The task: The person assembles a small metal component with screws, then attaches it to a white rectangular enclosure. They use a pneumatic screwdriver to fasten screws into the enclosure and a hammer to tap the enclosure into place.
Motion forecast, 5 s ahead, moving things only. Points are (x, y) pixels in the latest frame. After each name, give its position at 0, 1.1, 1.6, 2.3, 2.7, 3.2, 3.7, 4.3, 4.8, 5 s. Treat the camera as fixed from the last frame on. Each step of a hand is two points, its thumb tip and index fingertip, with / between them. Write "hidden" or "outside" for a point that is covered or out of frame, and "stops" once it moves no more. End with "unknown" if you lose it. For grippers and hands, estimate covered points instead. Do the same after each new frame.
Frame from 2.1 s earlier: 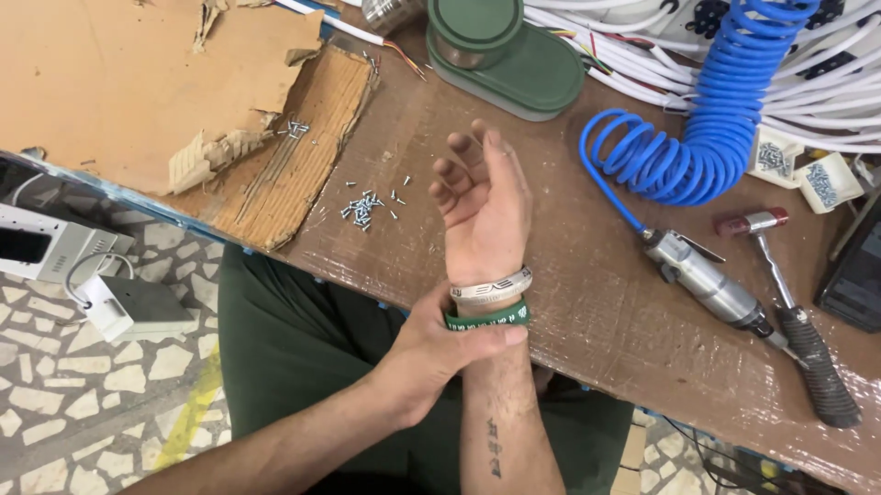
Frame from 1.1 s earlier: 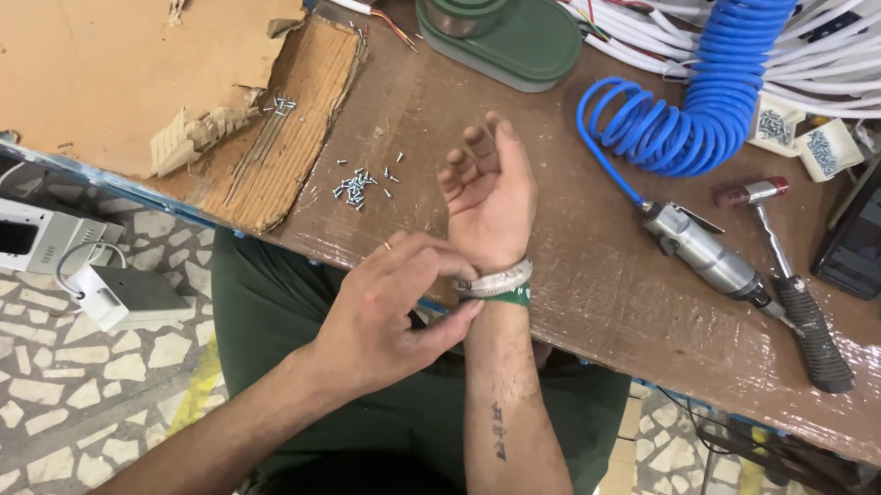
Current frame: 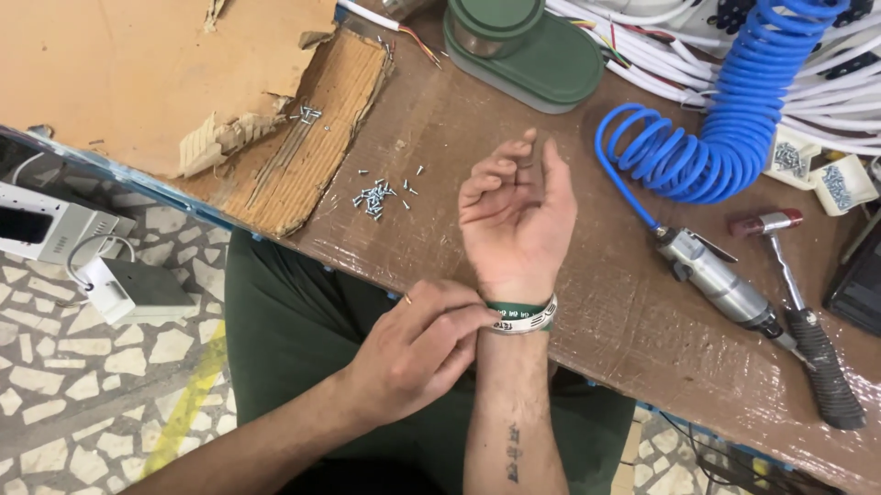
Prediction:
silver pneumatic screwdriver: (719, 283) (719, 283) (719, 283) (712, 294) (673, 243) stops
small white square tray of screws: (791, 158) (791, 158) (791, 158) (791, 158) (791, 158) (791, 158) (787, 169) (489, 256) stops
left hand: (473, 339)/(489, 312) outside (528, 372)/(523, 350) (430, 299)/(421, 284) (449, 305)/(443, 289) (461, 312)/(453, 298) (465, 310)/(455, 299) (460, 260)/(467, 237) (471, 259)/(463, 244) (467, 262)/(462, 250)
right hand: (553, 146)/(535, 140) outside (617, 401)/(655, 367) (678, 297)/(735, 271) (647, 245)/(706, 226) (714, 241)/(763, 213) (773, 189)/(790, 189) (486, 298)/(510, 264) (474, 287)/(505, 227) (473, 282)/(503, 229)

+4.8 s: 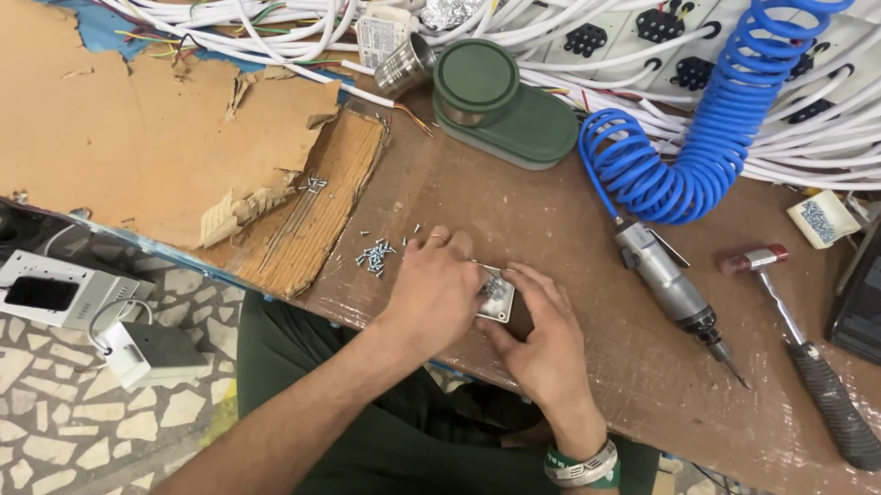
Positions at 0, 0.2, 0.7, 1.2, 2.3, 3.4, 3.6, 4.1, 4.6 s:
left hand: (478, 300)/(470, 287) (474, 304)/(469, 293) (477, 298)/(479, 294) (481, 294)/(496, 301) (484, 294)/(492, 282) (473, 300)/(492, 248) (472, 304)/(488, 247) (475, 304)/(495, 247) (475, 305)/(497, 241)
right hand: (483, 327)/(507, 269) (480, 323)/(505, 270) (495, 303)/(494, 277) (505, 306)/(503, 286) (505, 304)/(507, 281) (488, 323)/(531, 262) stops

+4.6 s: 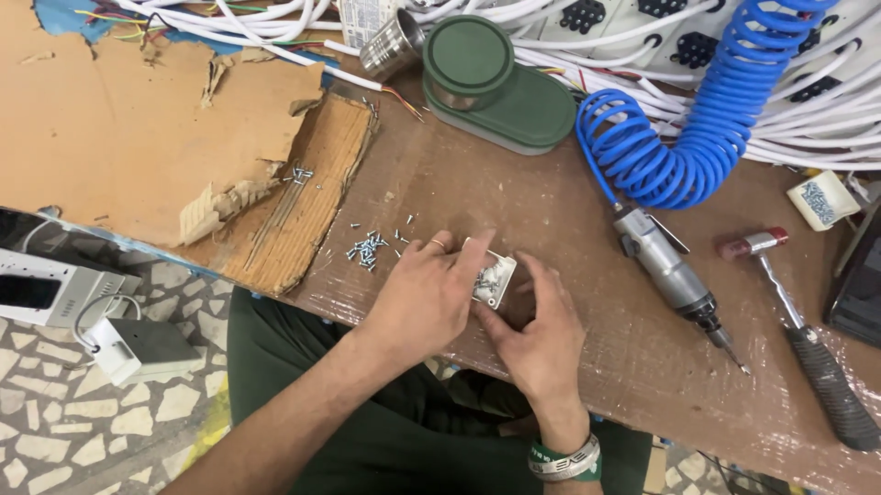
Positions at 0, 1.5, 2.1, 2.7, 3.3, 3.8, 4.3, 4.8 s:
small white square tray of screws: (491, 279) (488, 273) (487, 274) (495, 269) (508, 267) (507, 262) (504, 264) (509, 271)
left hand: (466, 297)/(488, 231) (456, 293)/(486, 247) (457, 278)/(475, 237) (486, 300)/(481, 254) (488, 300)/(491, 258) (488, 296)/(495, 254) (484, 301)/(493, 262) (489, 303)/(497, 271)
right hand: (479, 308)/(521, 256) (477, 310)/(518, 257) (479, 307)/(521, 258) (498, 308)/(519, 267) (516, 309)/(533, 268) (518, 302)/(536, 264) (513, 299)/(537, 264) (509, 301)/(539, 270)

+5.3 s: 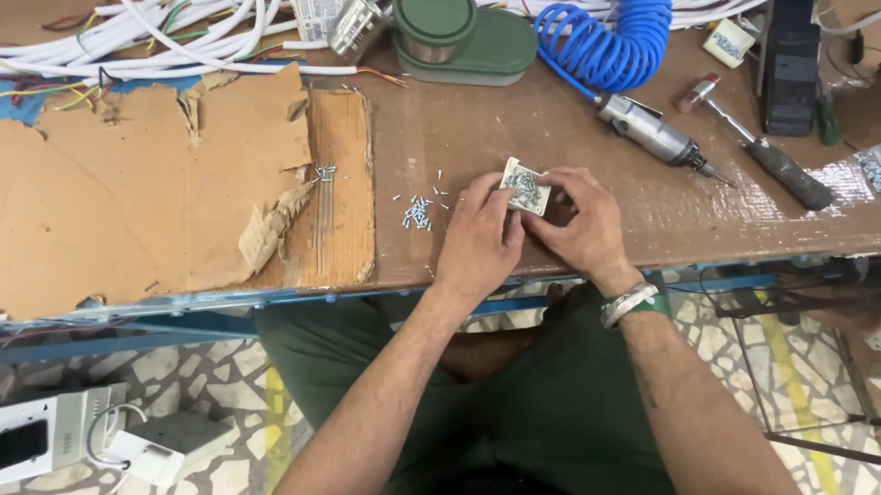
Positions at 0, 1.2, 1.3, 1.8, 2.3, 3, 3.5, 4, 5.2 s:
small white square tray of screws: (524, 187) (517, 226) (519, 227) (514, 219) (516, 223) (518, 220) (522, 228) stops
left hand: (515, 222)/(509, 191) (501, 229)/(492, 210) (503, 231)/(498, 214) (508, 227)/(499, 214) (507, 230)/(499, 216) (506, 231)/(501, 218) (507, 239)/(501, 228) (506, 239)/(500, 227) (515, 231)/(507, 213)
right hand: (528, 217)/(539, 180) (525, 254)/(522, 196) (525, 254)/(522, 201) (519, 250)/(518, 199) (521, 251)/(521, 201) (524, 252)/(518, 200) (526, 257)/(526, 195) (527, 254)/(520, 199) (530, 256)/(522, 202)

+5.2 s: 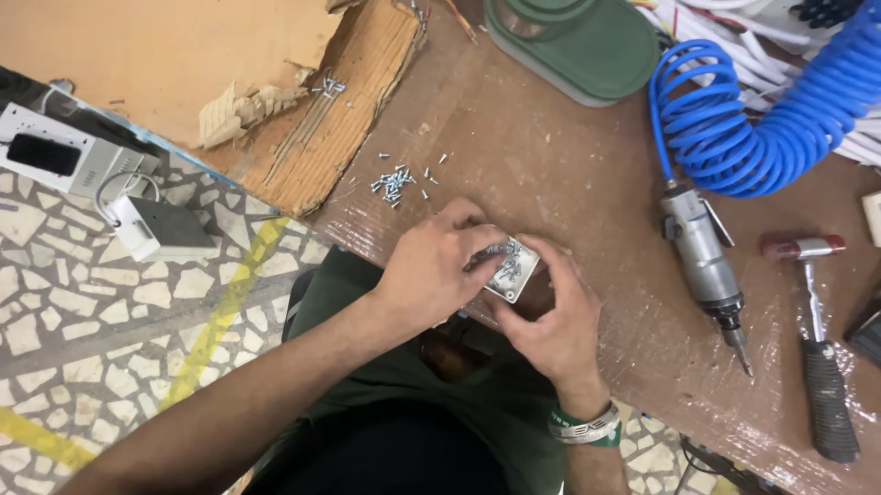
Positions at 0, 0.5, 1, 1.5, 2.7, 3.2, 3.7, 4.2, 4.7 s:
small white square tray of screws: (505, 268) (507, 268) (514, 262) (520, 272) (505, 252) (505, 252) (505, 252) (505, 252) (599, 282)
left hand: (497, 262)/(502, 237) (494, 264)/(493, 249) (495, 269)/(490, 248) (499, 268)/(498, 249) (518, 288)/(526, 265) (518, 291)/(520, 269) (505, 264)/(513, 242) (485, 281)/(506, 208) (504, 290)/(514, 224)
right hand: (495, 296)/(523, 238) (493, 300)/(519, 240) (496, 298)/(531, 237) (495, 299)/(531, 242) (524, 282)/(528, 265) (518, 281)/(524, 265) (530, 269)/(538, 253) (506, 295)/(557, 229) (570, 312)/(637, 275)

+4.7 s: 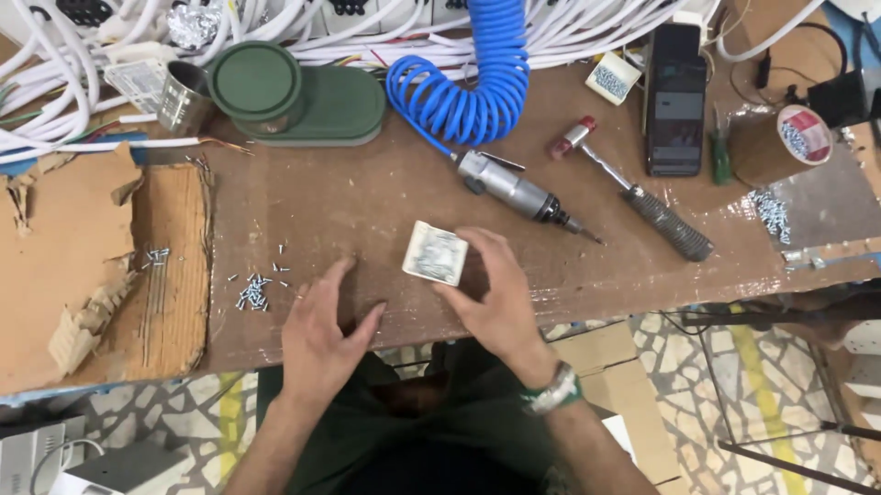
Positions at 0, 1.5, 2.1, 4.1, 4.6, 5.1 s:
small white square tray of screws: (435, 254) hidden (565, 96) stops
white rectangular enclosure with cable: hidden hidden hidden (470, 284) (417, 298) (439, 310)
left hand: (379, 308)/(344, 257) (15, 283)/(42, 263) (38, 216)/(71, 204) (412, 341)/(386, 233) (274, 289)/(285, 251) (168, 352)/(258, 305)
right hand: (434, 290)/(453, 232) (373, 267)/(384, 244) (342, 268)/(350, 246) unknown

